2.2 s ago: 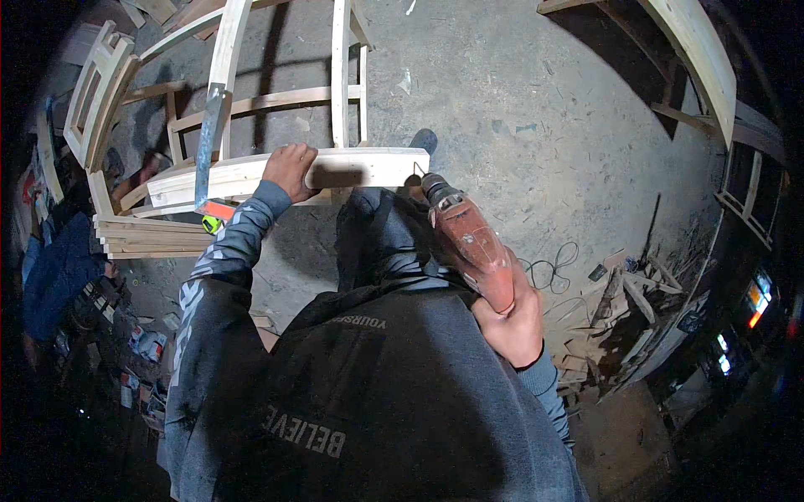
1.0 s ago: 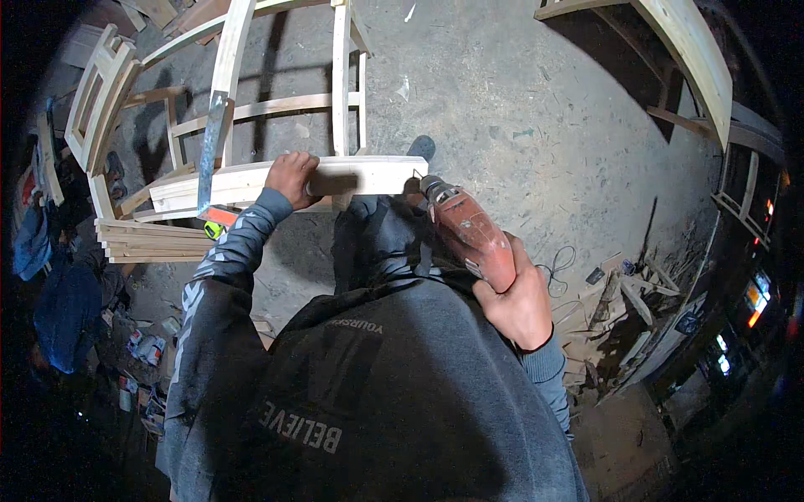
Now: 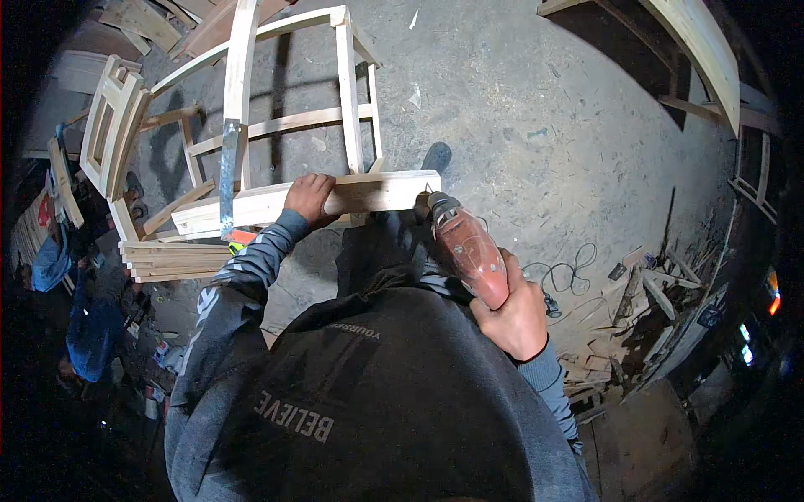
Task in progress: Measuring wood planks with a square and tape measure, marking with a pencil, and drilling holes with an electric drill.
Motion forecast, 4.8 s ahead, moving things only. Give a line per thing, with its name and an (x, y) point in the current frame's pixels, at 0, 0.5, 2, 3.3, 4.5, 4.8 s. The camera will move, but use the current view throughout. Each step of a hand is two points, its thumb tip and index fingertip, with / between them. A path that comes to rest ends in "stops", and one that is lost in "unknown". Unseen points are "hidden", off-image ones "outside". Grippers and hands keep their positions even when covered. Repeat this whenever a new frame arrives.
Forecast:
red electric drill: (470, 251) (470, 250) (463, 238) (458, 233) (454, 257) (475, 267)
right hand: (480, 297)/(500, 247) (479, 296)/(500, 248) (475, 283)/(494, 236) (470, 277)/(487, 229) (467, 307)/(487, 253) (489, 326)/(512, 267)

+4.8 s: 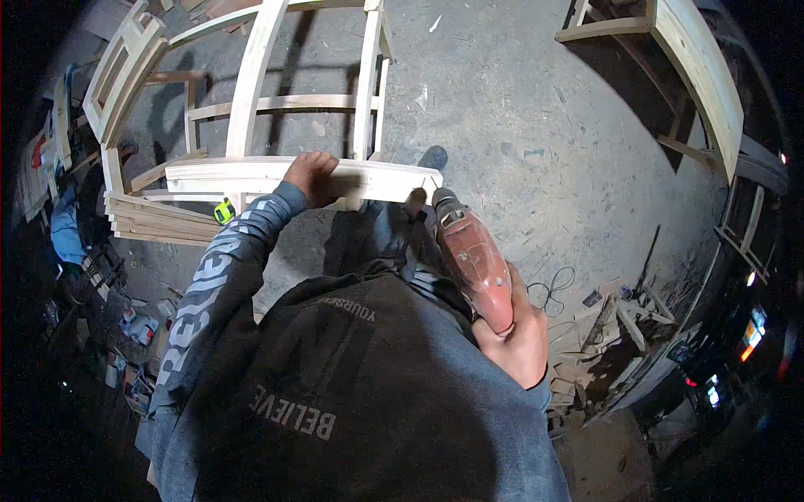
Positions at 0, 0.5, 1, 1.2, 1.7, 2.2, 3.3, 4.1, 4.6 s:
red electric drill: (475, 260) (452, 258) (454, 255) (444, 250) (411, 247) (413, 236) (410, 225) (407, 219) (409, 215)
stack of curved pale wood planks: (304, 177) (304, 178) (304, 177) (290, 174) (282, 166) stops
left hand: (336, 194)/(333, 162) (336, 196)/(335, 160) (338, 194)/(336, 161) (319, 187)/(317, 156) (311, 184)/(315, 149) (330, 185)/(330, 155) (321, 187)/(329, 158) (325, 190)/(329, 157) (330, 183)/(329, 154)
right hand: (482, 320)/(510, 265) (465, 308)/(486, 257) (468, 305)/(487, 254) (461, 302)/(482, 248) (419, 299)/(445, 247) (426, 290)/(448, 235) (425, 278)/(445, 219) (421, 265)/(440, 214) (422, 256)/(440, 209)

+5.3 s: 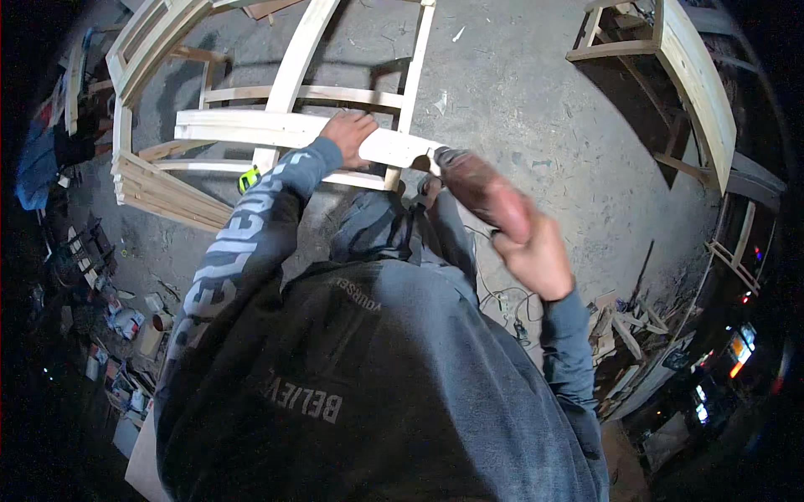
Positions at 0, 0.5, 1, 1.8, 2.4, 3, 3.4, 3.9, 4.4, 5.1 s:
red electric drill: (482, 192) (517, 230) (505, 229) (501, 219) (491, 205) (484, 205) (473, 197) (498, 217) (495, 214) (491, 217)
left hand: (368, 159)/(372, 128) (375, 160)/(385, 114) (384, 151)/(382, 110) (384, 151)/(382, 109) (390, 158)/(383, 116) stops
right hand: (499, 237)/(507, 193) (528, 277)/(536, 248) (522, 272)/(524, 247) (518, 258)/(521, 233) (513, 244)/(522, 210) (505, 242)/(514, 208) (497, 233)/(503, 199) (518, 261)/(523, 227) (513, 263)/(517, 241) (513, 263)/(514, 236)

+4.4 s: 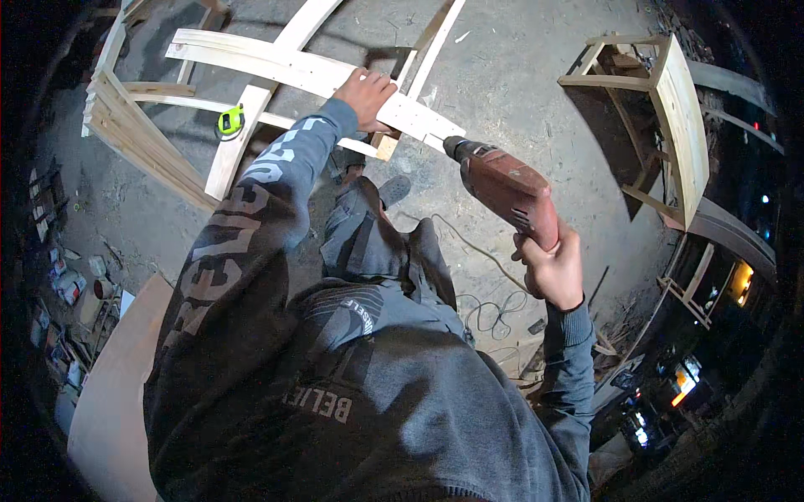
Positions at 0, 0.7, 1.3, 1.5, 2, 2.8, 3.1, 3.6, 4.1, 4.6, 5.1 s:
red electric drill: (505, 188) (501, 191) (493, 198) (470, 214) (446, 232) (496, 180) (490, 187) (480, 181) (461, 170) (519, 207) (468, 241)
stack of curved pale wood planks: (320, 75) (320, 76) (322, 77) (321, 78) (322, 77) (321, 80) (321, 79) (321, 81) (323, 80) (322, 75) (329, 91)
left hand: (387, 131)/(389, 85) (388, 130)/(390, 85) (388, 130)/(390, 84) (387, 130)/(390, 84) (388, 127)/(389, 87) (388, 130)/(389, 87) (387, 131)/(390, 89) (388, 129)/(390, 91) (378, 130)/(384, 90) (381, 126)/(386, 85) (480, 220)/(485, 233)
right hand: (520, 240)/(522, 220) (521, 239)/(521, 214) (511, 245)/(524, 207) (484, 271)/(509, 216) (459, 285)/(482, 233) (518, 223)/(528, 180) (512, 230)/(524, 183) (501, 221)/(510, 176) (471, 208)/(483, 189) (529, 263)/(532, 241) (462, 279)/(495, 254)

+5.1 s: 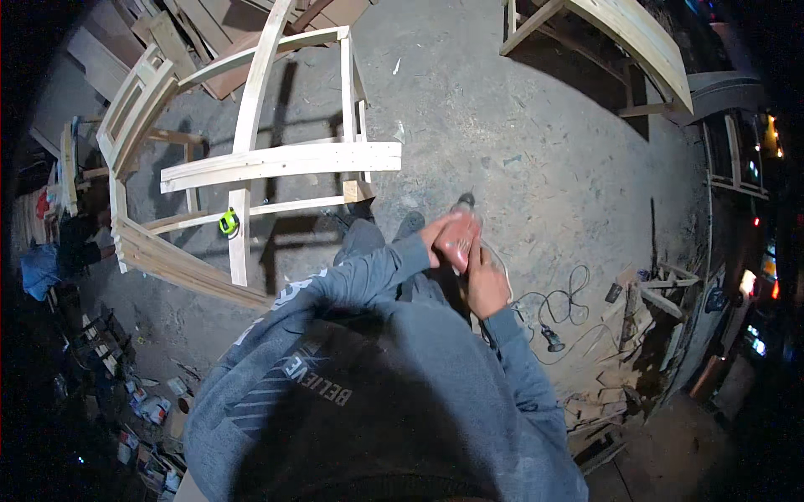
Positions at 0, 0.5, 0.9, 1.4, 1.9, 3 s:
red electric drill: (459, 236) (435, 244) (446, 220) (446, 208) (448, 202) hidden
stack of curved pale wood planks: (281, 161) (281, 161) (281, 161) (281, 161) (281, 161) (261, 176)
left hand: (459, 211)/(474, 220) (426, 233)/(428, 237) (357, 282)/(345, 255) (356, 277)/(344, 250) (360, 266)/(350, 254) (308, 173)/(303, 206)
right hand: (467, 272)/(484, 234) (442, 302)/(437, 290) (437, 237)/(443, 239) (437, 223)/(438, 227) (430, 199)/(435, 197) (315, 171)/(322, 147)

